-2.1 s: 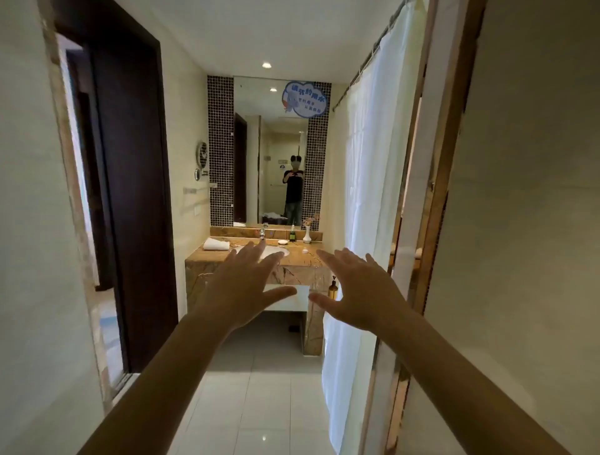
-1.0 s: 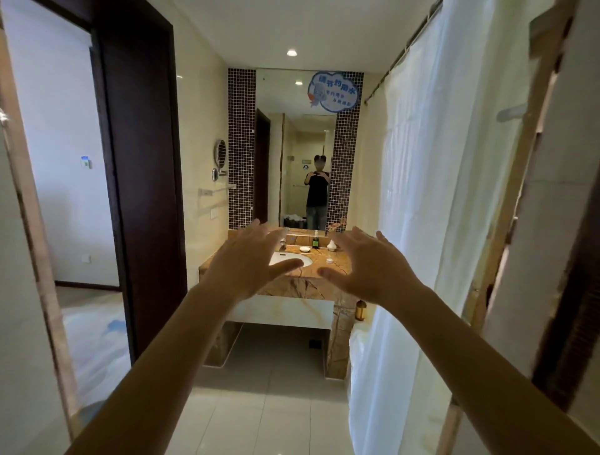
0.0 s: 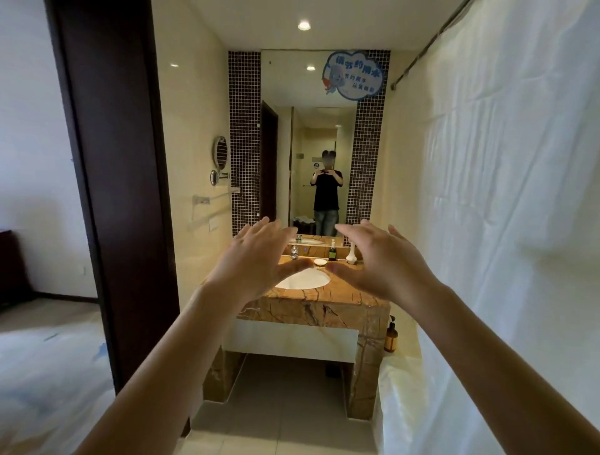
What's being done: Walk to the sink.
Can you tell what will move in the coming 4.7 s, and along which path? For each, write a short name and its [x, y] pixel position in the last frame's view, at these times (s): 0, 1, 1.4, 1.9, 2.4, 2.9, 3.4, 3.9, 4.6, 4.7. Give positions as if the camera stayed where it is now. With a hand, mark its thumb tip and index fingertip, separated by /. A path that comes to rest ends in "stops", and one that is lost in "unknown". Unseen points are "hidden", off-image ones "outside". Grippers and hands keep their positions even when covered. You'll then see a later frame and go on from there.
left hand: [313, 263]/[294, 225] [297, 216]/[288, 200] [295, 209]/[290, 197] [304, 198]/[298, 190] [299, 198]/[293, 191] [292, 191]/[289, 183] [297, 191]/[294, 184] [300, 187]/[296, 182] stops
right hand: [324, 261]/[336, 220] [311, 218]/[325, 196] [306, 210]/[319, 193] [310, 201]/[320, 186] [306, 202]/[312, 194] [298, 192]/[306, 185] [302, 192]/[309, 185] [306, 187]/[311, 182] stops

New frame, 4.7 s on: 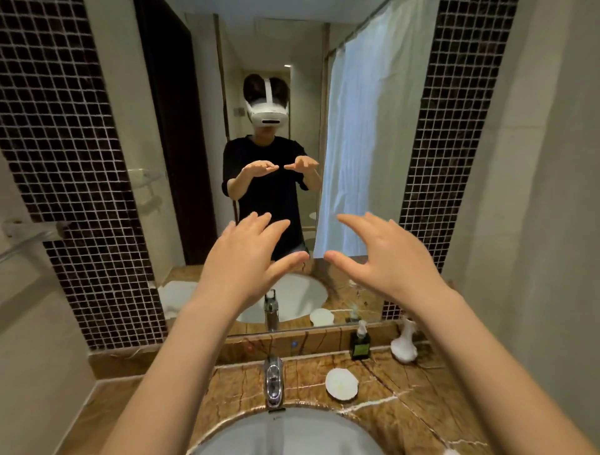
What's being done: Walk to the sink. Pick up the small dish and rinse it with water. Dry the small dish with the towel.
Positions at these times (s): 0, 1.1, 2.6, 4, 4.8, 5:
small white shell-shaped dish: [341, 384] [341, 384] [319, 414] outside outside outside
left hand: [306, 252]/[286, 214] [348, 396]/[331, 378] [301, 440]/[282, 430] outside outside outside/[166, 454]
right hand: [326, 249]/[338, 213] [355, 389]/[359, 370] [337, 419]/[331, 409] outside outside outside

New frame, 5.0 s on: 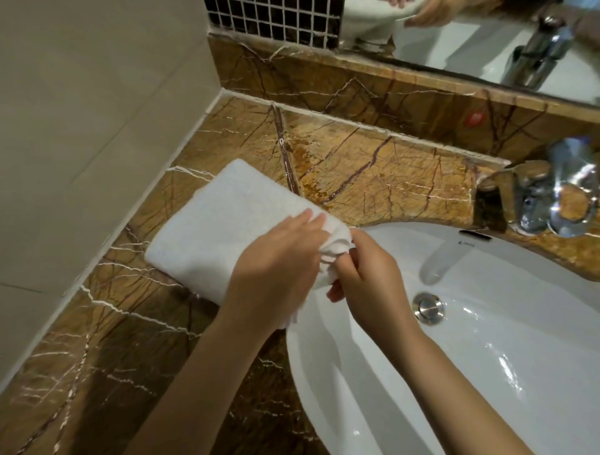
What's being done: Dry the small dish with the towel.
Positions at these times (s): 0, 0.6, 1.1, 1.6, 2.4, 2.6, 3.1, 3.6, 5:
small white shell-shaped dish: [337, 246] [333, 242] [331, 217] [247, 217] [253, 224] [260, 217] [269, 214] [297, 200] [277, 216]
folded white towel: [239, 235] [228, 238] [219, 249] [245, 275] [276, 248] [285, 255] [292, 271] [296, 264] [296, 262]
left hand: [314, 250]/[322, 220] [321, 263]/[311, 251] [299, 238]/[316, 232] [224, 216]/[237, 231] [232, 223]/[254, 227] [237, 213]/[259, 208] [237, 205]/[241, 203] [267, 212]/[278, 195] [264, 200]/[271, 196]
right hand: [344, 254]/[326, 245] [355, 250]/[345, 228] [369, 220]/[349, 202] [287, 264]/[296, 277] [280, 250]/[266, 229] [300, 244]/[289, 241] [316, 245]/[296, 199] [336, 211]/[323, 197] [321, 201]/[305, 182]

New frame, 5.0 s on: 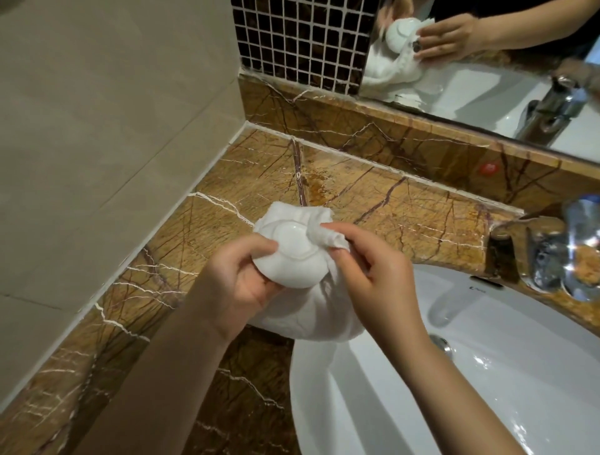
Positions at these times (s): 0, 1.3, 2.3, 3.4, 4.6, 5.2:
small white shell-shaped dish: [291, 253] [291, 222] [248, 212] [547, 302] outside outside
folded white towel: [305, 298] [288, 270] [235, 258] [321, 282] hidden hidden
left hand: [280, 239]/[286, 234] [295, 233]/[304, 265] [230, 246]/[239, 232] [550, 323]/[537, 248] outside outside
right hand: [334, 244]/[320, 225] [316, 252]/[305, 244] [277, 229]/[309, 200] [580, 333]/[568, 334] outside outside

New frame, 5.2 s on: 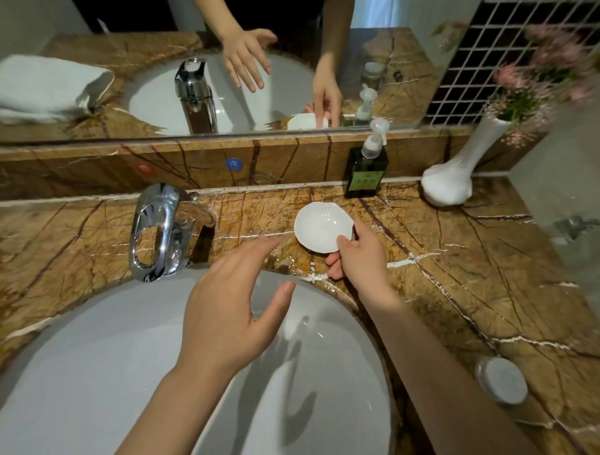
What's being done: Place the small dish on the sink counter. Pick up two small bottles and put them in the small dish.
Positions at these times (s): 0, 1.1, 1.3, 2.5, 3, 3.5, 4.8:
small round white jar: [504, 380] [504, 380] [504, 380] [459, 350] [418, 341] [330, 234] hidden
small round white jar: [489, 377] [489, 377] [489, 377] [494, 376] [481, 366] [423, 296] [320, 225]
left hand: [287, 275]/[286, 234] [446, 408]/[407, 260] outside/[531, 314] [463, 368]/[472, 328] [421, 359]/[431, 316] [335, 245]/[329, 221] [289, 235]/[276, 212]
right hand: [345, 238]/[351, 212] [547, 453]/outside outside [489, 391]/[511, 351] [479, 373]/[488, 337] [418, 298]/[424, 271] [314, 229]/[314, 199]

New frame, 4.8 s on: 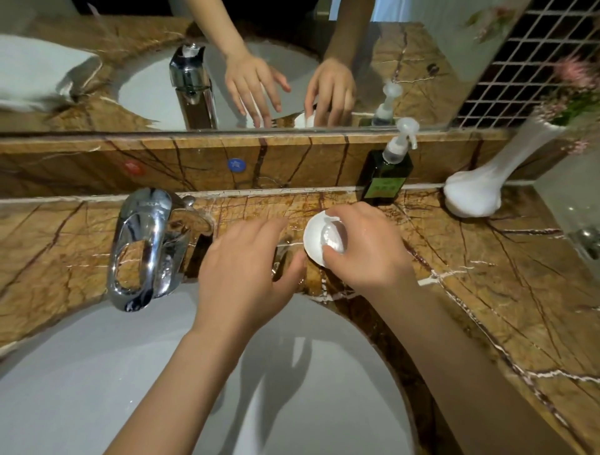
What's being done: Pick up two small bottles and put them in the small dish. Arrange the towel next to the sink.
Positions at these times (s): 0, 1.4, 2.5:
left hand: [301, 251]/[285, 222] outside outside
right hand: [327, 242]/[328, 207] [80, 203]/[136, 69] outside

